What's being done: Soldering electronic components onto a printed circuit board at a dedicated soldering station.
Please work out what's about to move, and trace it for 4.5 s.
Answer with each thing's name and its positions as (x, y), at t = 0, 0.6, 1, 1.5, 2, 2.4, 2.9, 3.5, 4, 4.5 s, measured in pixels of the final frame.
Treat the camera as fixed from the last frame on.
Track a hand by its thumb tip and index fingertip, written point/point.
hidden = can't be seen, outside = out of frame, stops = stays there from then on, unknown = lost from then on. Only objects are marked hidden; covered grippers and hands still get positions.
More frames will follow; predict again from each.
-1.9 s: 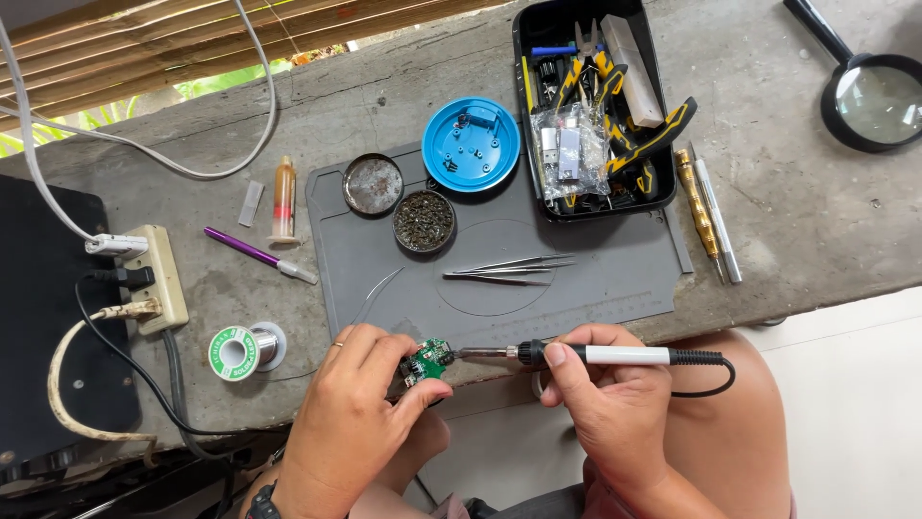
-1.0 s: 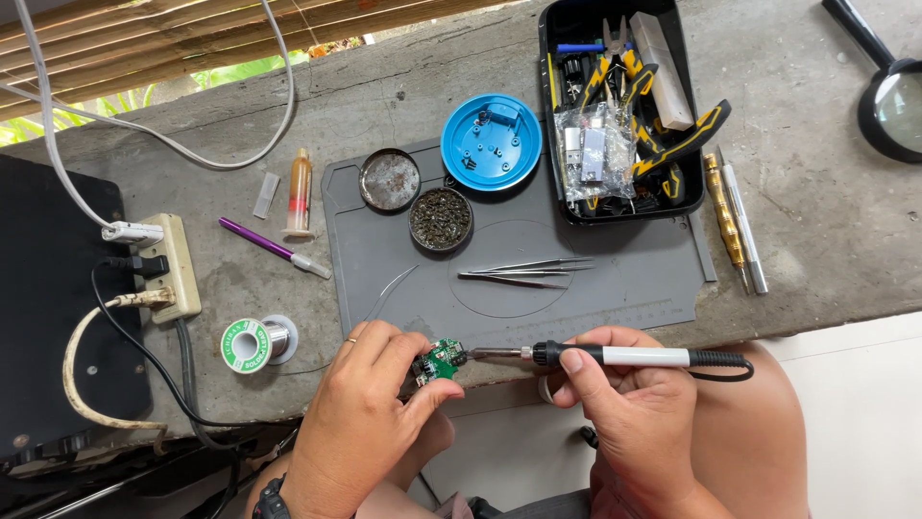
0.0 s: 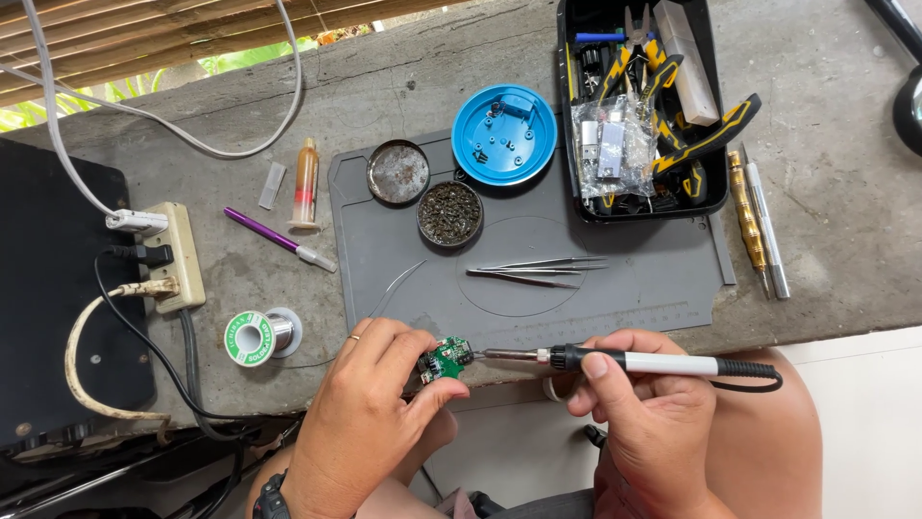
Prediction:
white and black soldering iron: (627, 362) (648, 363) (644, 364) (642, 366) (640, 366) (635, 367) (629, 368) stops
thin strand of solder wire: (395, 284) (409, 268) (433, 327) hidden hidden hidden hidden hidden hidden hidden
left hand: (466, 382)/(433, 350) (399, 288)/(399, 270) (410, 327)/(419, 324) (444, 369)/(441, 376) (435, 369)/(437, 380) (441, 368)/(443, 375) stops
right hand: (591, 353)/(601, 348) (613, 354)/(620, 347) (611, 355)/(619, 345) (609, 358)/(617, 350) (606, 359)/(614, 352) (599, 359)/(609, 352) (594, 360)/(602, 355) stops

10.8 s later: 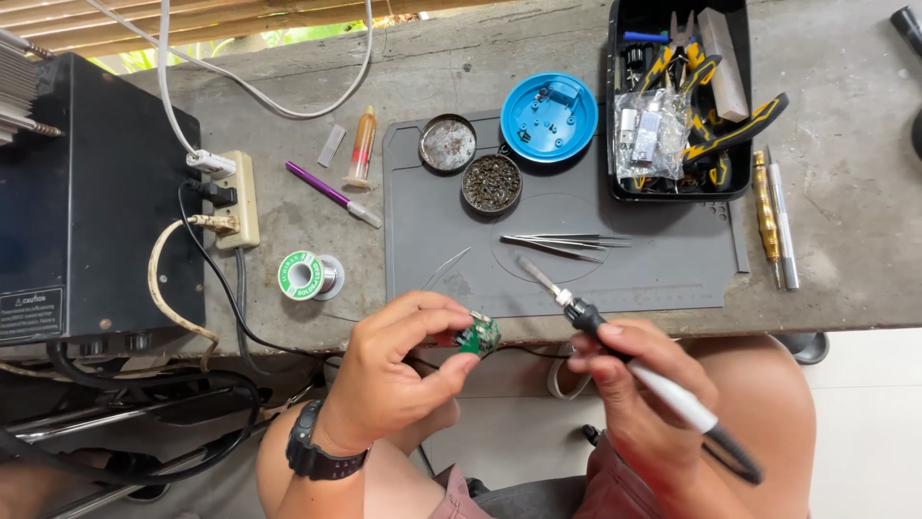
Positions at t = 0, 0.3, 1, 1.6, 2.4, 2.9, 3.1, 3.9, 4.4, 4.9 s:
small green circuit board: (477, 336) (518, 375) (520, 374) (513, 378) (504, 370) (507, 361) (505, 358) (509, 354) (509, 354) (524, 355)
white and black soldering iron: (631, 363) (610, 375) (610, 372) (603, 381) (598, 379) (604, 369) (605, 366) (603, 355) (605, 355) (628, 351)
left hand: (471, 353)/(472, 326) (503, 390)/(510, 361) (506, 394)/(510, 368) (496, 393)/(509, 365) (487, 386)/(500, 354) (494, 379)/(495, 347) (495, 379)/(494, 347) (496, 377)/(500, 343) (495, 376)/(499, 345) (525, 382)/(500, 324)
right hand: (599, 365)/(604, 336) (562, 378)/(582, 349) (560, 372)/(583, 344) (544, 387)/(580, 355) (547, 383)/(575, 352) (546, 379)/(582, 340) (546, 379)/(581, 339) (547, 371)/(580, 326) (547, 372)/(582, 327) (566, 357)/(607, 323)

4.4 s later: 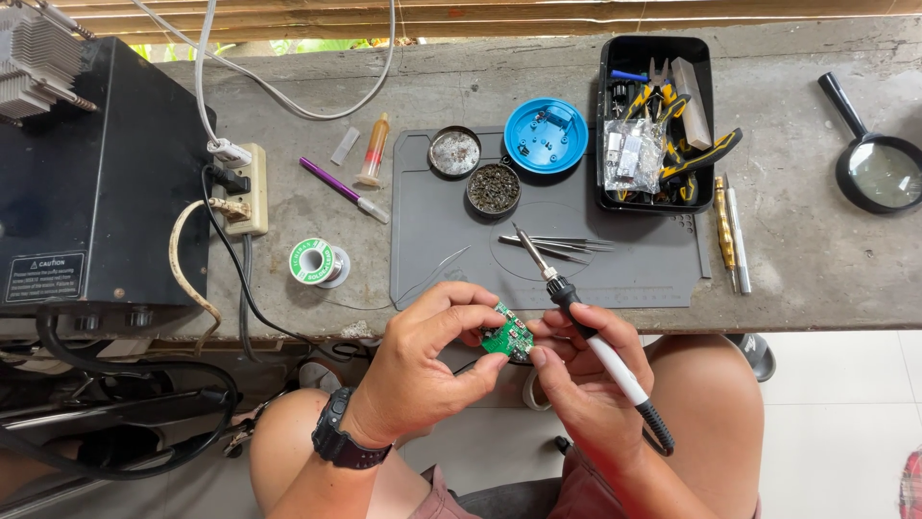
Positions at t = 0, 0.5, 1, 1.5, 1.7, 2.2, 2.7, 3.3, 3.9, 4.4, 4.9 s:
small green circuit board: (509, 336) (522, 337) (537, 343) (553, 341) (551, 345) (549, 342) (547, 342) (545, 341) (482, 307) (465, 295) (472, 295)
white and black soldering iron: (592, 339) (613, 336) (618, 354) (622, 361) (621, 364) (616, 353) (611, 357) (611, 356) (645, 325) (642, 315) (639, 314)
thin strand of solder wire: (441, 264) (441, 264) (441, 264) (441, 264) (441, 264) (441, 264) (441, 264) (441, 264) (441, 264) (441, 264) (440, 225)
left hand: (497, 353)/(503, 323) (524, 358)/(507, 302) (547, 352)/(529, 326) (539, 366)/(553, 351) (531, 365)/(551, 356) (538, 367)/(552, 355) (545, 367)/(546, 357) (548, 368)/(542, 355) (489, 318)/(490, 289) (461, 301)/(462, 256) (436, 237)/(433, 224)
right hand: (539, 355)/(574, 313) (557, 342)/(595, 311) (567, 351)/(604, 325) (564, 356)/(605, 332) (563, 359)/(603, 336) (560, 353)/(595, 329) (558, 352)/(588, 332) (556, 353)/(590, 332) (623, 322)/(623, 300) (619, 313)/(618, 299) (615, 309)/(619, 302)

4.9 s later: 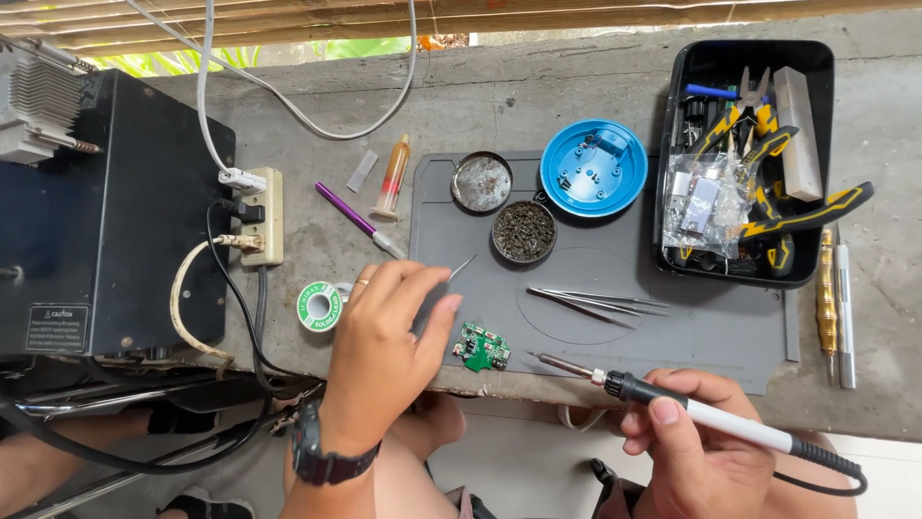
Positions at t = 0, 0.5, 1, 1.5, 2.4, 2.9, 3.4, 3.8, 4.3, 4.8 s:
white and black soldering iron: (689, 408) (688, 406) (682, 415) (664, 412) (651, 407) stops
thin strand of solder wire: (458, 270) (484, 314) hidden hidden hidden hidden hidden hidden hidden hidden
left hand: (446, 297)/(445, 280) (458, 309)/(470, 305) (478, 342)/(471, 352) (484, 347)/(475, 354) (488, 343)/(483, 352) stops
right hand: (658, 397)/(665, 386) (659, 393)/(662, 381) (651, 397)/(660, 395) (635, 394)/(644, 393) (621, 393)/(633, 387) stops

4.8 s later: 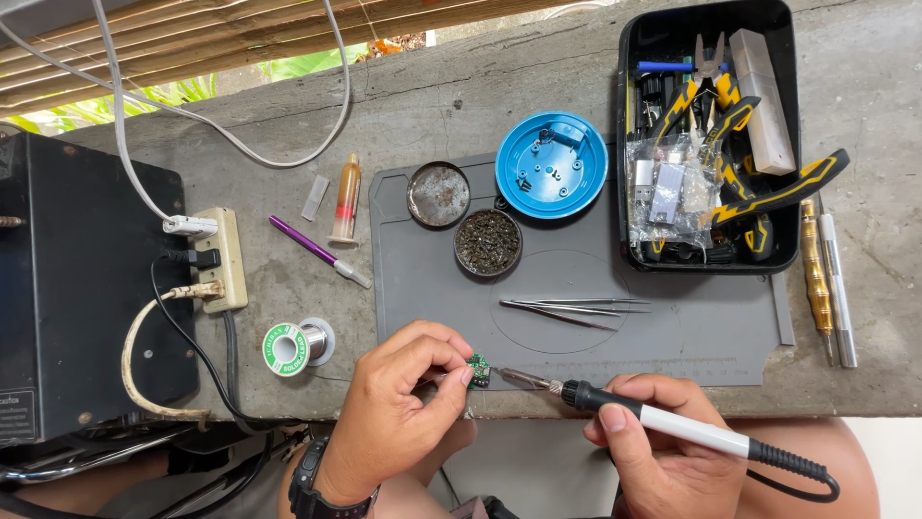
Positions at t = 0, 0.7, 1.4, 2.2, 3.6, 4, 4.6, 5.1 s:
small green circuit board: (477, 371) (477, 371) (477, 371) (451, 384) stops
white and black soldering iron: (643, 415) (640, 414) (660, 413) (670, 435) (654, 432) stops
left hand: (462, 369)/(459, 381) (464, 370)/(460, 381) (434, 383)/(446, 333) (458, 393)/(455, 370) stops
right hand: (607, 406)/(621, 394) (606, 406)/(619, 395) (626, 401)/(639, 392) (626, 427)/(646, 415) (612, 419)/(634, 411) stops

